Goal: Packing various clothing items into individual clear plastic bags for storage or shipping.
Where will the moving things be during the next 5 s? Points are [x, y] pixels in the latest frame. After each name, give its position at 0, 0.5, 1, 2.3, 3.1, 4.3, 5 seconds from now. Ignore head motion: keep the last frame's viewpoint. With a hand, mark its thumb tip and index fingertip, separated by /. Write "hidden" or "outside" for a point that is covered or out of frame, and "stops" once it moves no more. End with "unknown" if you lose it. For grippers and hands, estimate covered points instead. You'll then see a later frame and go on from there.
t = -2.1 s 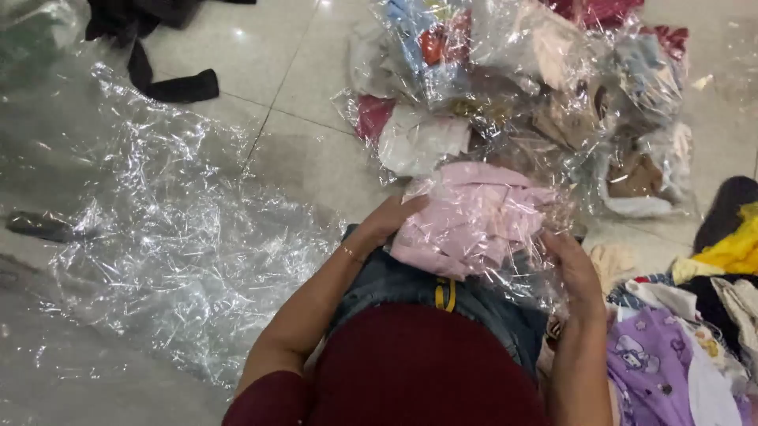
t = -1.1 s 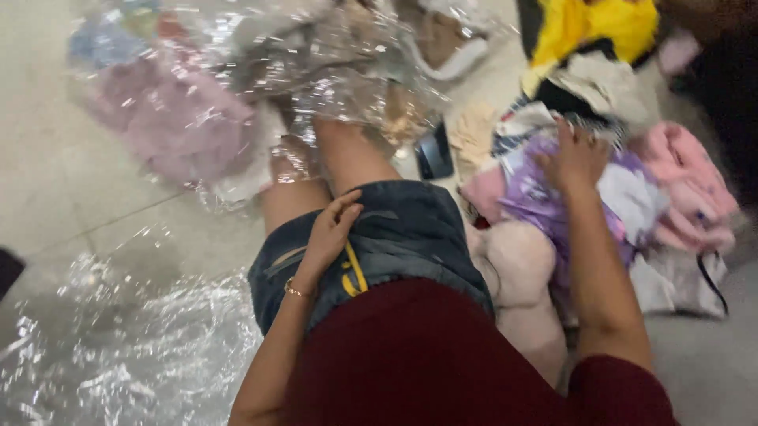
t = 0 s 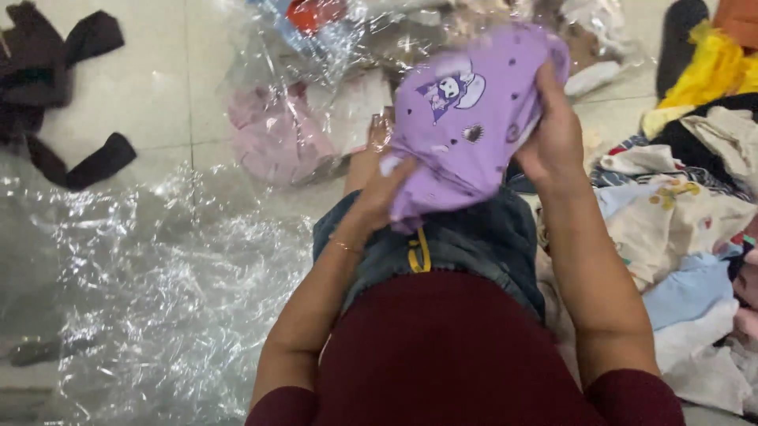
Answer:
purple cartoon-print garment: [468, 124] [383, 148] [367, 148] [359, 104] [363, 158] [377, 165] [377, 165]
clear plastic bag: hidden hidden hidden hidden hidden [242, 234] [362, 174]
left hand: [419, 157]/[416, 175] [387, 174]/[359, 131] [364, 105]/[358, 99] [278, 136]/[276, 104] [379, 198]/[373, 168] [197, 217]/[202, 214] [309, 193]/[298, 188]
right hand: [542, 65]/[516, 58] [396, 199]/[399, 151] [412, 159]/[403, 139] [402, 82]/[433, 22] [379, 184]/[368, 152] [409, 176]/[408, 140] [416, 125]/[415, 105]

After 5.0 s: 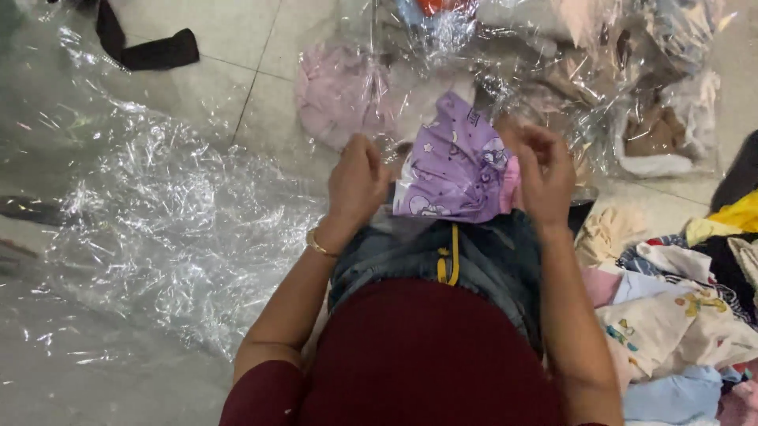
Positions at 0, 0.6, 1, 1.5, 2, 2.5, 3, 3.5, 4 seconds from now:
purple cartoon-print garment: [457, 166] [499, 196] [492, 170] [480, 112] [469, 110] [488, 107] [515, 123] [544, 86] [481, 135]
clear plastic bag: [444, 172] [428, 171] [456, 176] [494, 141] [504, 172] [526, 171] [544, 96] [586, 74] [475, 210]
left hand: [384, 169]/[375, 160] [398, 159]/[395, 142] [435, 170]/[435, 148] [526, 238]/[541, 200] [432, 227]/[449, 191] [458, 227]/[469, 195] [479, 80]/[465, 77] [536, 59]/[503, 56] [402, 249]/[395, 243]
right hand: [519, 146]/[527, 127] [467, 200]/[488, 173] [478, 189]/[485, 173] [467, 179]/[487, 150] [635, 126]/[640, 121] [616, 109]/[639, 83] [691, 53]/outside outside [539, 278]/[532, 269]

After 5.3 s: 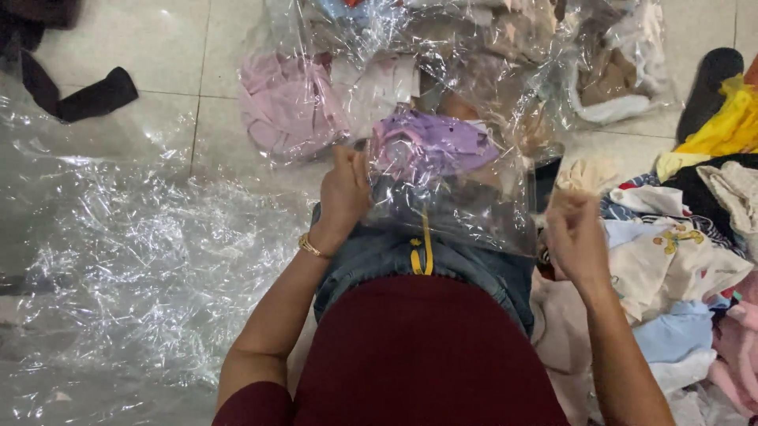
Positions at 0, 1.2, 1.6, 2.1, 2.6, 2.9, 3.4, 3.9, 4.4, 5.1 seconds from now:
purple cartoon-print garment: [434, 146] [433, 142] [483, 149] outside [554, 4] stops
clear plastic bag: [448, 180] [438, 167] [480, 186] [555, 29] [546, 37] stops
cream checked garment: [732, 195] [732, 195] [732, 195] [732, 195] outside [750, 142] [418, 169] [401, 162] [415, 167] [415, 167]
clear plastic bag: hidden hidden hidden hidden hidden hidden hidden hidden [184, 264] [233, 137]
left hand: [363, 156]/[359, 164] [399, 156]/[362, 132] [398, 145]/[399, 142] [439, 162]/[446, 159] [442, 177]/[446, 173] [471, 181]/[478, 173] [352, 141]/[351, 130] [354, 152]/[351, 135] [218, 248]/[202, 253] [210, 141]/[187, 153]
right hand: [548, 210]/[570, 197] [482, 170]/[531, 144] [566, 153]/[565, 161] [533, 114]/[531, 61] [750, 214]/[751, 219] outside [488, 186]/[492, 163] [390, 200]/[383, 173] [387, 206]/[380, 190] [320, 211]/[320, 141]

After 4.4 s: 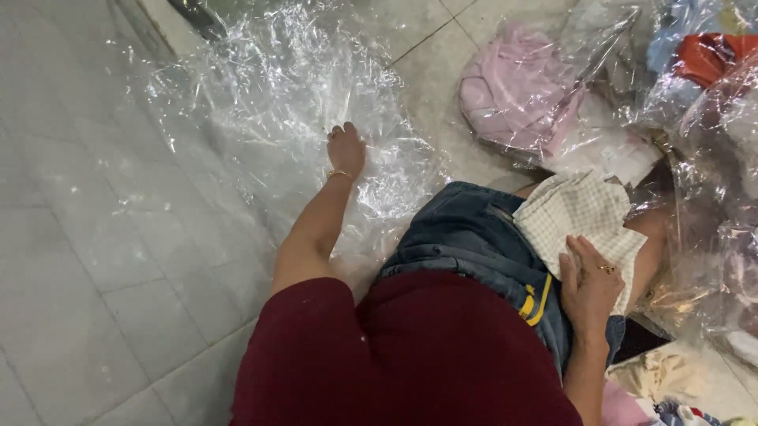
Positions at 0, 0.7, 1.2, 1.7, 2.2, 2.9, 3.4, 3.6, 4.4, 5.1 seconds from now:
cream checked garment: [580, 225] [580, 225] [580, 225] [580, 225] [580, 225] [580, 225] [580, 225] [590, 236] [718, 316] [675, 199]
clear plastic bag: [332, 130] [591, 110] [625, 186] [713, 212] [691, 229] [671, 234] [657, 215] [628, 173] [589, 201] [723, 241]
left hand: [363, 143]/[350, 135] [567, 94]/[544, 86] [529, 143]/[486, 125] [668, 255]/[677, 240] [693, 269]/[707, 249] [693, 263]/[683, 257] [620, 184]/[619, 179] [626, 142]/[648, 118] [654, 236]/[665, 234] [735, 350]/[739, 345]
right hand: [562, 255]/[567, 237] [560, 220]/[626, 172] [733, 285]/[705, 296] outside [711, 257]/[703, 255] [745, 276]/[733, 265] [689, 271]/[703, 259] [617, 244]/[701, 209] [713, 375]/[735, 343] [644, 255]/[648, 241]

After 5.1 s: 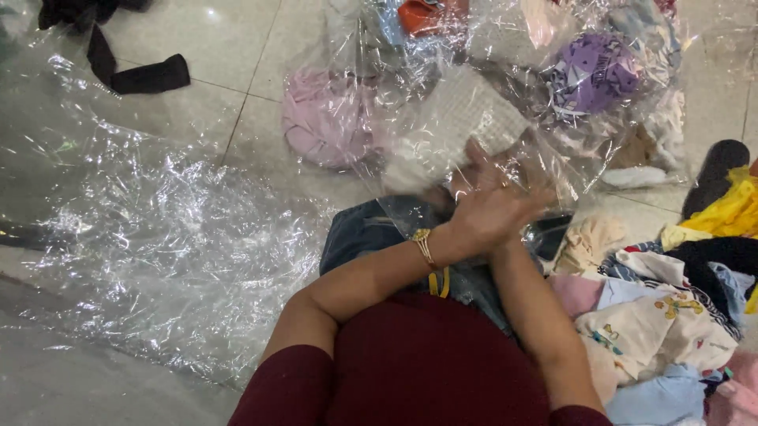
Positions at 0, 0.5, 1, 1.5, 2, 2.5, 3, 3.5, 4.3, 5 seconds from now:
cream checked garment: [456, 128] [439, 128] [467, 149] [461, 168] [457, 165] [458, 166] [463, 172] [460, 186] [523, 38] [523, 38]
clear plastic bag: [474, 148] [462, 169] [465, 205] [459, 220] [467, 174] [460, 166] [465, 173] [470, 197] [521, 48] [521, 48]
light blue garment: [661, 395] [661, 395] [661, 395] [661, 395] [661, 395] [661, 395] [661, 395] [661, 395] [661, 395] [692, 280]
left hand: [534, 215]/[541, 207] [403, 247]/[417, 214] [392, 229]/[406, 211] [393, 243]/[406, 232] [403, 156]/[398, 173] [464, 175]/[463, 142] [433, 163]/[429, 157] [424, 149]/[430, 157] [473, 185]/[480, 190] [546, 223]/[550, 193]
right hand: [431, 195]/[442, 177] [607, 167]/[599, 181] [586, 214]/[570, 207] [526, 317]/[519, 275] [531, 201]/[554, 196] [461, 177]/[464, 148] [514, 176]/[534, 159] [560, 183]/[542, 185] [689, 336]/outside outside

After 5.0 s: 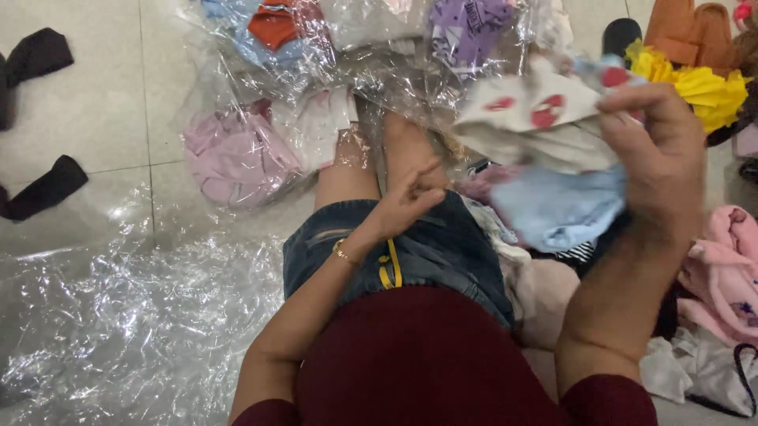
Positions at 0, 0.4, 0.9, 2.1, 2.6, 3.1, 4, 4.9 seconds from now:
white Spider-Man print garment with blue trim: [539, 112] [372, 131] [326, 139] [311, 204] [311, 204] [311, 204] [311, 204] [311, 181]
light blue garment: [559, 204] [428, 196] [406, 202] [549, 207] [408, 318] stops
clear plastic bag: hidden hidden hidden hidden [176, 295] [283, 247] [299, 185] [266, 233]
left hand: [439, 193]/[440, 159] [358, 160]/[364, 187] [337, 141]/[344, 163] [251, 246]/[189, 241] [178, 263]/[164, 280] [326, 233]/[308, 224] [232, 177]/[227, 167] [290, 189]/[255, 154]
right hand: [608, 119]/[609, 103] [435, 107]/[423, 94] [370, 194]/[395, 99] [563, 231]/[587, 172] [367, 206]/[358, 185] [254, 184]/[246, 177] [371, 146]/[354, 121] [343, 203]/[321, 181]

